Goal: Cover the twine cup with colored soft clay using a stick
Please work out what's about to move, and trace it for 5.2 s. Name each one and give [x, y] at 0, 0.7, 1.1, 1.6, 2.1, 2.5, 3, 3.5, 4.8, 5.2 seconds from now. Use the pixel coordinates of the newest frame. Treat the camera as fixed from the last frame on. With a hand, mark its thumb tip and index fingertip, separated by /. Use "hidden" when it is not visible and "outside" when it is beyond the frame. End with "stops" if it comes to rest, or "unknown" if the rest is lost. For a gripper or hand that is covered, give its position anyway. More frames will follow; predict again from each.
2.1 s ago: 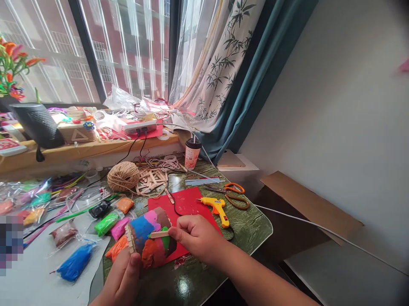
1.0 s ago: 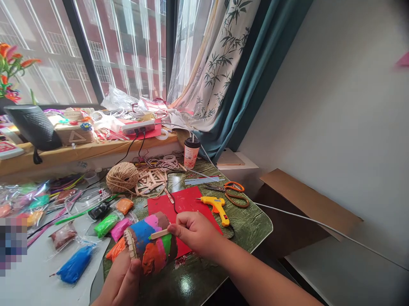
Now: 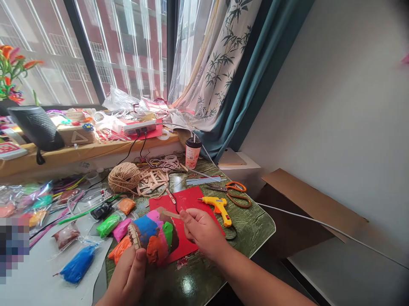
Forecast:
twine cup with colored clay patches: [153, 238] [149, 234] [143, 237] [142, 231] [142, 231] [145, 224] [145, 228] [146, 227] [154, 229] [154, 228]
wooden craft stick: [173, 215] [172, 217] [166, 229] [166, 226] [163, 233] [173, 225] [159, 234] [162, 228] [160, 240] [160, 239]
left hand: [145, 248]/[158, 245] [143, 247]/[155, 249] [150, 254]/[156, 255] [142, 241]/[149, 255] [129, 234]/[147, 231] [148, 231]/[147, 222] [153, 237]/[150, 222] [157, 236]/[151, 217] [165, 241]/[164, 228] [160, 235]/[160, 224]
right hand: [181, 210]/[188, 229] [179, 216]/[185, 235] [170, 224]/[175, 243] [173, 223]/[174, 243] [172, 231]/[173, 253] [177, 227]/[177, 248] [166, 233]/[170, 253] [166, 228]/[165, 248] [162, 242]/[179, 245] [166, 233]/[179, 239]

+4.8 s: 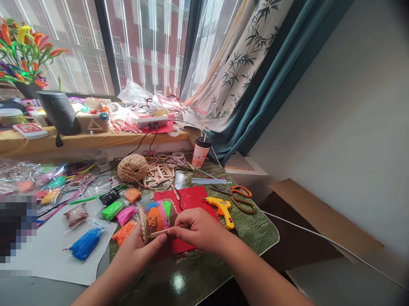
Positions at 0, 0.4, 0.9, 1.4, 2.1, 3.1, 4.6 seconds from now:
wooden craft stick: [164, 231] [164, 230] [162, 227] [160, 225] [159, 224] [163, 225] [163, 229]
left hand: [169, 233]/[167, 220] [165, 226]/[164, 217] [161, 221]/[158, 213] [162, 222]/[161, 215] [161, 220]/[158, 214] [158, 220]/[159, 217] [156, 220]/[155, 235]
right hand: [166, 233]/[182, 238] [170, 225]/[182, 233] [170, 224]/[179, 234] [169, 217]/[174, 227] [168, 217]/[174, 227] [173, 216]/[176, 228] [168, 225]/[178, 241]

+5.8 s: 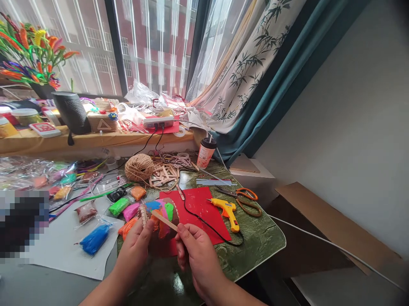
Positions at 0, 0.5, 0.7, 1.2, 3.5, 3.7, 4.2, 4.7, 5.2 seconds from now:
wooden craft stick: [167, 222] [158, 237] [157, 233] [169, 221] [158, 244] [160, 245] [162, 229] [166, 228] [172, 221]
left hand: [154, 217]/[159, 225] [160, 218]/[156, 229] [156, 218]/[157, 229] [159, 219]/[160, 230] [157, 219]/[158, 222] [162, 221]/[160, 224] [161, 227]/[161, 226] [154, 219]/[158, 228] [157, 218]/[156, 225]
right hand: [179, 223]/[176, 241] [157, 240]/[158, 264] [162, 242]/[163, 263] [171, 231]/[171, 253] [159, 245]/[158, 279] [159, 245]/[159, 275] [161, 234]/[165, 266] [169, 238]/[166, 264] [173, 230]/[173, 258]

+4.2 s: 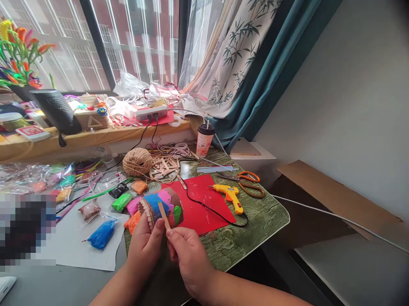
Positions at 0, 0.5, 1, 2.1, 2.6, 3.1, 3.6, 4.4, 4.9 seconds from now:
twine cup with colored clay patches: [162, 211] [162, 209] [158, 209] [174, 218] stops
wooden craft stick: [165, 218] [169, 217] [174, 210] [208, 206] [209, 205] [215, 202] [189, 216] [180, 239] [176, 247]
bag of green clay: [121, 202] [121, 202] [121, 202] [121, 202] [127, 200] [135, 200] [145, 218] [156, 233] [154, 233]
left hand: [164, 217]/[164, 216] [156, 210]/[162, 218] [159, 209]/[160, 216] [176, 229]/[171, 211] [126, 203]/[123, 195] [138, 201]/[140, 190] [158, 222]/[155, 204] [173, 248]/[169, 220] [167, 255]/[167, 217]
right hand: [164, 224]/[172, 253] [173, 226]/[174, 251] [176, 218]/[180, 244] [209, 214]/[205, 222] [208, 213]/[202, 216] [211, 210]/[205, 213] [201, 221]/[190, 223] [186, 242]/[185, 262] [184, 251]/[181, 260]

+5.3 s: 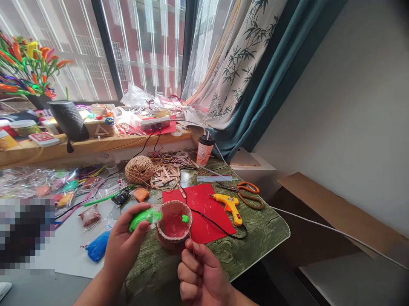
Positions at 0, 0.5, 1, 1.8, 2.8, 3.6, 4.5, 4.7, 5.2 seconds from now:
twine cup with colored clay patches: [174, 225] [174, 225] [161, 214] [164, 212] [164, 211] [165, 213] [178, 211] [179, 210] [167, 217]
wooden craft stick: [190, 235] [205, 214] [198, 213] [184, 221] [180, 224] [188, 209] [191, 211] [192, 208] [178, 219]
bag of green clay: [144, 219] [134, 214] [124, 209] stops
left hand: [148, 216]/[147, 207] [150, 212]/[147, 197] [152, 212]/[148, 193] [157, 206]/[161, 207] [156, 206]/[160, 210] [158, 208]/[162, 210] [163, 216]/[167, 210] [172, 218]/[174, 213] [173, 223]/[170, 226]
right hand: [195, 244]/[190, 249] [208, 219]/[206, 221] [203, 218]/[193, 219] [200, 234]/[182, 217] [193, 233]/[177, 228] [194, 212]/[193, 214] [199, 209]/[199, 210] [199, 207]/[199, 207] [186, 217]/[186, 217]

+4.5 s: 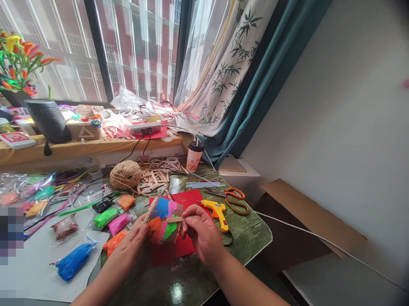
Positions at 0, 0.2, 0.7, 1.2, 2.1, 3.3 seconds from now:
twine cup with colored clay patches: [164, 219] [164, 219] [152, 227] [151, 228] [152, 231] [154, 233]
wooden craft stick: [177, 219] [178, 216] [163, 229] [162, 236] [163, 234] [165, 238]
left hand: [148, 225]/[153, 219] [158, 228]/[160, 222] [158, 232]/[156, 236] [162, 238]/[159, 236] [163, 238]/[157, 244] [162, 248]/[161, 243]
right hand: [185, 217]/[185, 218] [185, 215]/[186, 215] [172, 226]/[172, 226] [166, 234]/[175, 239] [163, 232]/[174, 242] [163, 236]/[179, 244]

